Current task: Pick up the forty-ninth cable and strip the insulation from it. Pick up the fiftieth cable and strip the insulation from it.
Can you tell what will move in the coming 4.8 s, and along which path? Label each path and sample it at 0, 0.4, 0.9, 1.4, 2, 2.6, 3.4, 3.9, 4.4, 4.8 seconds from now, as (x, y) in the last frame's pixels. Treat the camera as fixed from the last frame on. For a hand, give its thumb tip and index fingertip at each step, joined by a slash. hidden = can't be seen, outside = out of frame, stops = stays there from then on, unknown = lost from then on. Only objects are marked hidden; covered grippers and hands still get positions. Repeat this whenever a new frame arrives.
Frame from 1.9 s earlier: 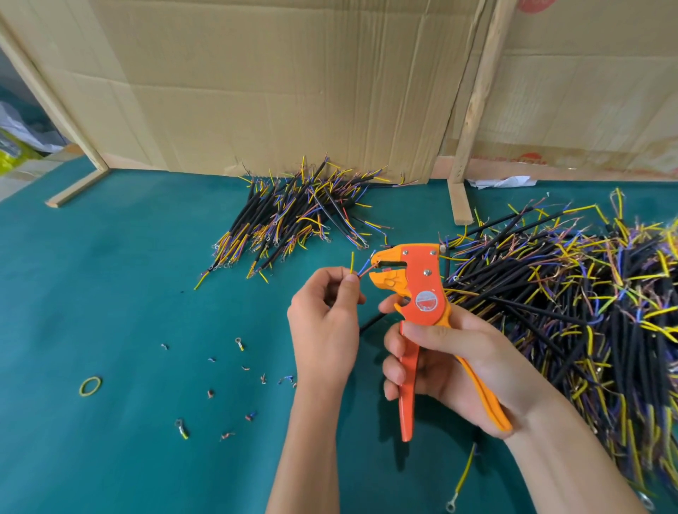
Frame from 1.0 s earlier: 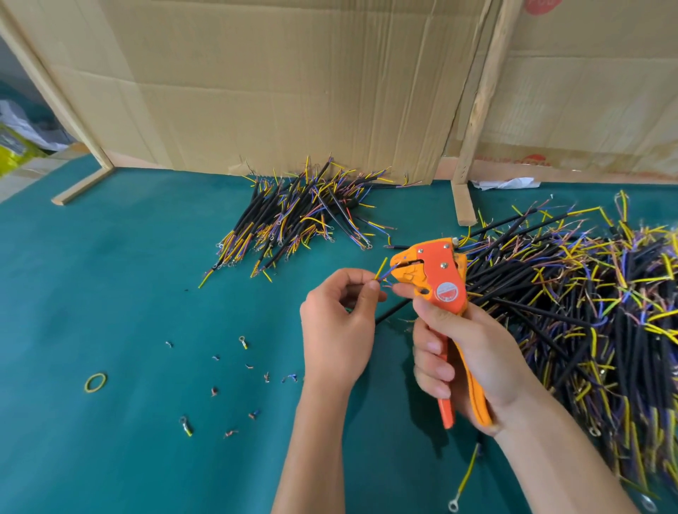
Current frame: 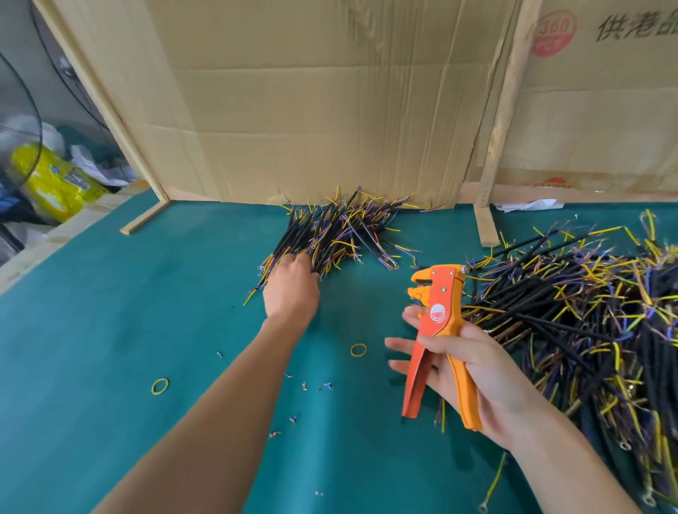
orange wire stripper: (438, 323) (450, 316) (467, 310) (463, 319) (464, 323) (482, 306) (465, 318) (492, 306) (471, 307) (470, 309)
short black cable with coloured wires: (305, 265) (340, 281) (400, 302) (388, 299) (389, 298) (383, 296) (383, 295) (412, 327) stops
short black cable with coloured wires: hidden hidden hidden hidden hidden hidden hidden hidden (351, 237) (368, 270)
left hand: (310, 277)/(306, 272) (329, 298)/(326, 300) (400, 294)/(406, 278) (377, 292)/(388, 288) (390, 293)/(403, 290) (387, 285)/(396, 282) (391, 284)/(400, 288) (387, 298)/(399, 294) (355, 251)/(347, 266) (370, 302)/(373, 321)
right hand: (415, 341)/(404, 315) (434, 333)/(412, 302) (451, 327)/(425, 290) (444, 317)/(416, 302) (424, 328)/(406, 319) (462, 319)/(437, 291) (434, 317)/(409, 316) (460, 305)/(437, 299) (437, 325)/(419, 302) (438, 323)/(419, 302)

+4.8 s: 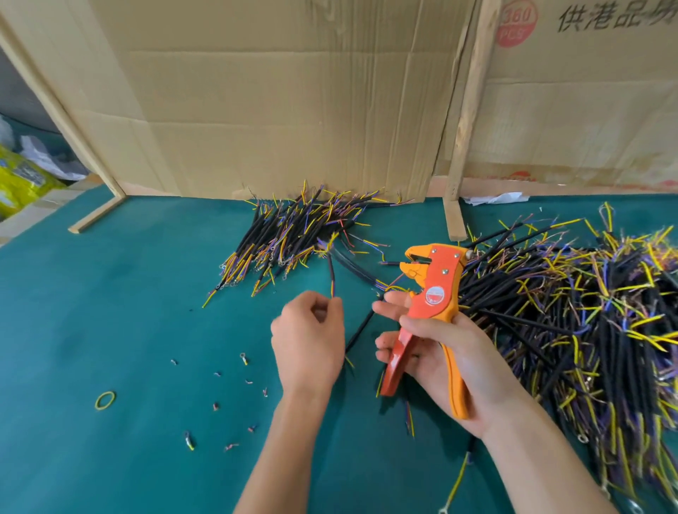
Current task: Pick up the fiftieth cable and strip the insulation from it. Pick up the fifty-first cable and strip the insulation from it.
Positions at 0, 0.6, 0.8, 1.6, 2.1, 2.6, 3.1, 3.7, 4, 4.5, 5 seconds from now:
orange wire stripper: (432, 306) (399, 322) (410, 317) (432, 306) (439, 303) (430, 314) (416, 325) (421, 328) (424, 321) (415, 326) (419, 328)
short black cable with coloured wires: (331, 267) (328, 327) (276, 306) (379, 329) (385, 325) (341, 306) stops
short black cable with coloured wires: (354, 268) (347, 300) (347, 300) (347, 300) (347, 300) hidden hidden hidden hidden hidden hidden
short black cable with coloured wires: (360, 265) (360, 293) stops
left hand: (334, 301)/(337, 321) (348, 398)/(335, 419) (283, 348)/(277, 371) (363, 421)/(337, 427) (373, 315)/(394, 304) (356, 292)/(358, 283) (369, 299)/(371, 289) (369, 303)/(372, 295) (370, 304)/(372, 295) (365, 301)/(359, 295) (369, 304)/(367, 296)
right hand: (399, 323)/(382, 300) (370, 346)/(350, 328) (381, 336)/(361, 319) (402, 322)/(376, 299) (410, 320)/(382, 291) (404, 310)/(377, 298) (384, 339)/(366, 331) (384, 327)/(384, 345) (382, 318)/(401, 347) (378, 341)/(380, 341) (375, 327)/(390, 350)

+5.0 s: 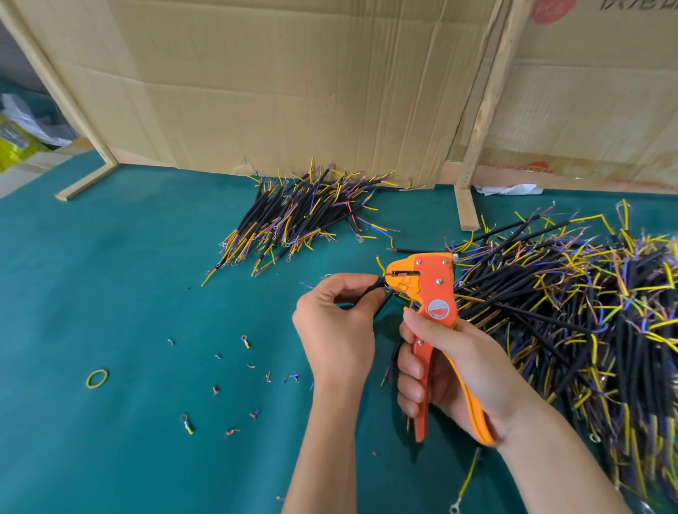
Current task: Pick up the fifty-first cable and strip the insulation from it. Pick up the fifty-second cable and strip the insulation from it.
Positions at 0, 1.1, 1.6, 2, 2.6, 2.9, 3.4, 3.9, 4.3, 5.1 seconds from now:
orange wire stripper: (439, 320) (457, 307) (447, 310) (433, 314) (445, 311) (442, 310) (435, 313) (452, 308) (457, 302) (444, 314)
short black cable with coloured wires: (358, 298) (349, 260) (379, 340) stops
short black cable with coloured wires: hidden (297, 253) (329, 331) (370, 312) (367, 317) (361, 311) (364, 301) (369, 301) (349, 297) (353, 297)
left hand: (382, 292)/(382, 284) (255, 262)/(257, 270) (308, 262)/(317, 268) (371, 284)/(378, 276) (359, 278)/(363, 264) (357, 280)/(369, 269) (364, 284)/(381, 271) (370, 283)/(385, 270) (364, 268)/(372, 277) (368, 278)/(379, 277)
right hand: (393, 316)/(406, 340) (423, 312)/(410, 308) (412, 329)/(392, 315) (402, 327)/(371, 310) (420, 319)/(392, 300) (423, 323)/(397, 292) (411, 316)/(383, 299) (420, 293)/(389, 293) (437, 318)/(411, 283) (411, 319)/(385, 311)

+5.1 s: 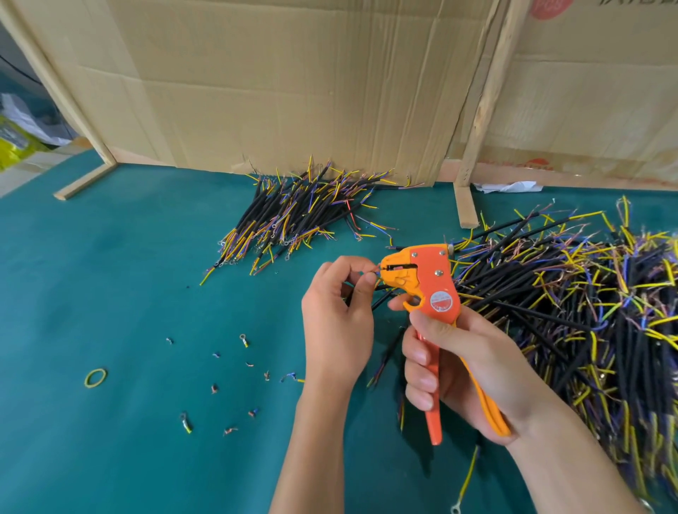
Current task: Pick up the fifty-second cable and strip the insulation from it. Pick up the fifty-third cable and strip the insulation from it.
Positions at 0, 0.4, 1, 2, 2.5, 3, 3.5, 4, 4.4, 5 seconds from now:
orange wire stripper: (442, 312) (465, 301) (513, 290) (447, 303) (447, 303) (452, 302) (450, 305) (425, 345) (474, 298) (477, 295)
short black cable with coloured wires: (349, 295) (380, 301) (380, 301) (380, 301) (380, 301) (380, 301) hidden hidden hidden hidden
short black cable with coloured wires: (398, 280) (398, 280) (400, 285) (306, 255) (312, 276) (353, 317) (367, 301) (347, 314) (392, 298) (379, 297)
left hand: (366, 276)/(378, 275) (348, 286)/(358, 288) (340, 301)/(352, 278) (254, 266)/(255, 261) (260, 263)/(249, 250) (337, 257)/(339, 261) (369, 271)/(370, 276) (308, 275)/(289, 265) (391, 288)/(408, 271) (385, 285)/(398, 279)
right hand: (409, 317)/(383, 309) (418, 317)/(401, 297) (476, 287)/(454, 264) (415, 325)/(392, 293) (417, 324)/(391, 294) (426, 322)/(392, 293) (425, 324)/(389, 300) (410, 375)/(366, 358) (472, 312)/(404, 296) (463, 306)/(411, 280)

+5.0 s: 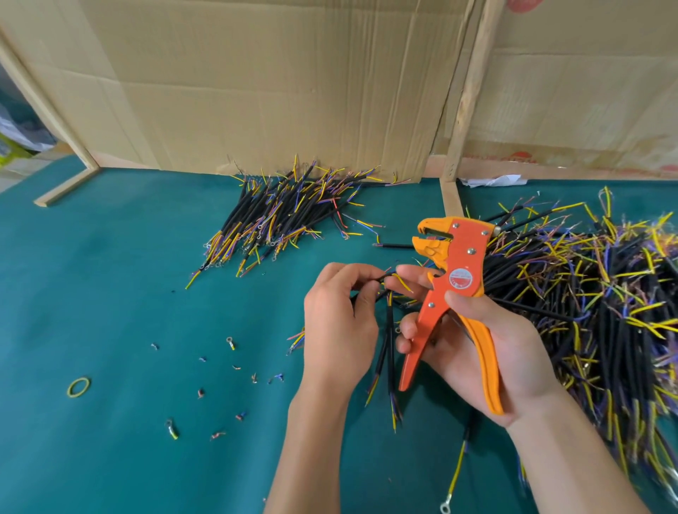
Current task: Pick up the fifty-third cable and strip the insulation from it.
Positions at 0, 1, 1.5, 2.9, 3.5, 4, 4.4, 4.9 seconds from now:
orange wire stripper: (459, 289) (431, 309) (431, 308) (427, 311) (435, 305) (415, 310) (411, 313) (409, 311)
short black cable with coloured wires: (355, 295) (340, 295) (344, 295) (342, 299) (348, 298) (331, 299) stops
left hand: (370, 282)/(383, 276) (360, 281)/(367, 272) (364, 281)/(371, 273) (367, 286)/(377, 276) (369, 289)/(374, 277) (359, 281)/(359, 270) stops
right hand: (443, 301)/(395, 276) (402, 307)/(372, 304) (403, 303)/(372, 304) (401, 304)/(370, 312) (410, 286)/(374, 300) (388, 307)/(356, 310) (384, 305)/(350, 313) (383, 305)/(350, 311)

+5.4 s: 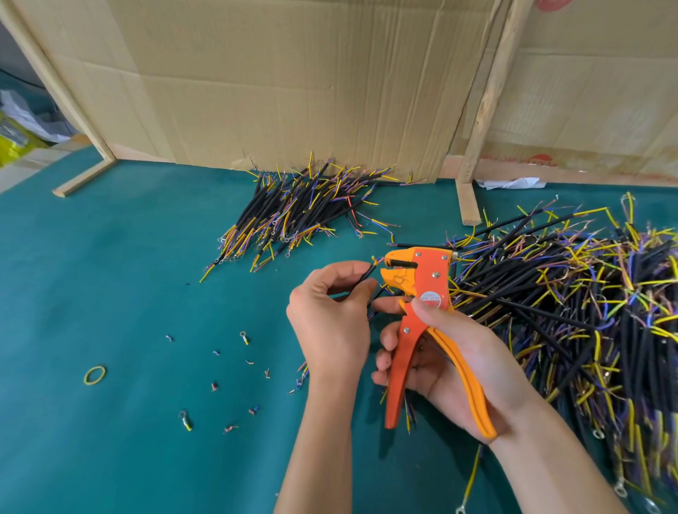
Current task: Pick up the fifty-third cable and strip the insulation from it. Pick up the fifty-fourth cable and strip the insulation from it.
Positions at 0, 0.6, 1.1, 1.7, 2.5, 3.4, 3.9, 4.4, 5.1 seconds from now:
orange wire stripper: (428, 312) (433, 312) (484, 298) (461, 308) (480, 298) (473, 299) (463, 300) (454, 302) (465, 305)
short black cable with coloured wires: (347, 295) (352, 296) (408, 288) (405, 306) (405, 306) hidden hidden hidden hidden
short black cable with coloured wires: hidden hidden hidden (307, 207) (389, 304) (365, 283) (357, 274) (360, 276) (368, 280)
left hand: (371, 282)/(370, 271) (376, 286)/(378, 275) (394, 297)/(418, 269) (305, 237)/(306, 228) (345, 371)/(349, 371) (372, 267)/(379, 255) (370, 266)/(380, 258) (380, 254)/(378, 257) (396, 265)/(399, 269)
right hand: (403, 302)/(367, 306) (404, 298)/(371, 310) (453, 281)/(415, 285) (434, 315)/(409, 304) (450, 297)/(417, 277) (457, 285)/(412, 276) unknown

